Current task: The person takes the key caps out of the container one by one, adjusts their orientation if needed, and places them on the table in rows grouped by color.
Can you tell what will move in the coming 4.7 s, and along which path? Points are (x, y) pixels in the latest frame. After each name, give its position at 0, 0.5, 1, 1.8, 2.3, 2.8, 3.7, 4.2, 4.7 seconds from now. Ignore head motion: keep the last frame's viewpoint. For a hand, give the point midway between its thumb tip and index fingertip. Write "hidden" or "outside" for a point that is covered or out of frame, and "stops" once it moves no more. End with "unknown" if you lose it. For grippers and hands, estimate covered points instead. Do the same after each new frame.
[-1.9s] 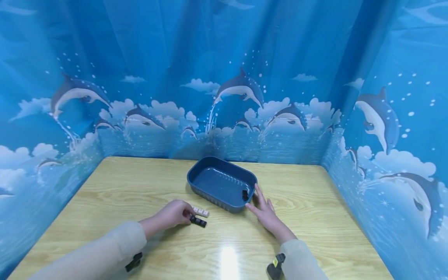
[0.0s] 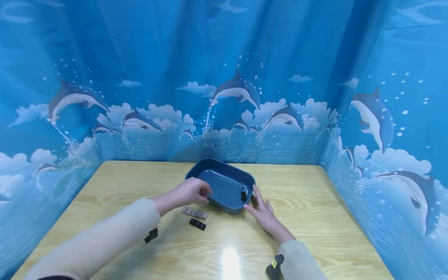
black key cap: (244, 198) (244, 198) (244, 198) (241, 199) (233, 197) (229, 185) (199, 206) (180, 215) (180, 215)
left hand: (209, 200) (227, 194) (238, 198) (239, 204) (233, 200) (231, 190) (205, 208) (183, 219) (182, 219)

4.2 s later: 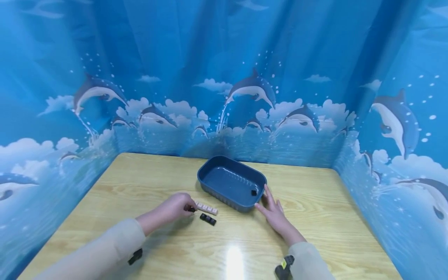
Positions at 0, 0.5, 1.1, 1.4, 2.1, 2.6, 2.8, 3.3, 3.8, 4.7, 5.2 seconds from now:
black key cap: (192, 209) (192, 210) (193, 213) (195, 212) (199, 214) stops
left hand: (195, 213) (194, 214) (194, 216) (195, 214) (198, 216) (200, 211) (206, 204) (229, 191) (247, 193) (257, 194) (256, 194)

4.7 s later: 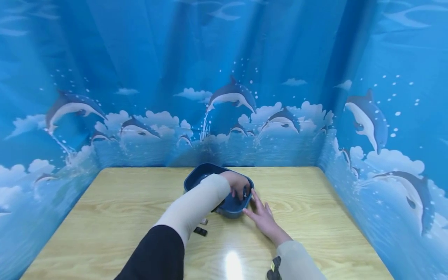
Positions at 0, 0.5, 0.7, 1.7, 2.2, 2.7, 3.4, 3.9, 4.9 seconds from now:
black key cap: (245, 194) (245, 192) (244, 188) (234, 188) (219, 193) (197, 195) (180, 208) (181, 219) (183, 223)
left hand: (244, 199) (243, 198) (244, 194) (239, 188) (224, 196) (200, 192) (181, 210) (182, 220) (178, 223)

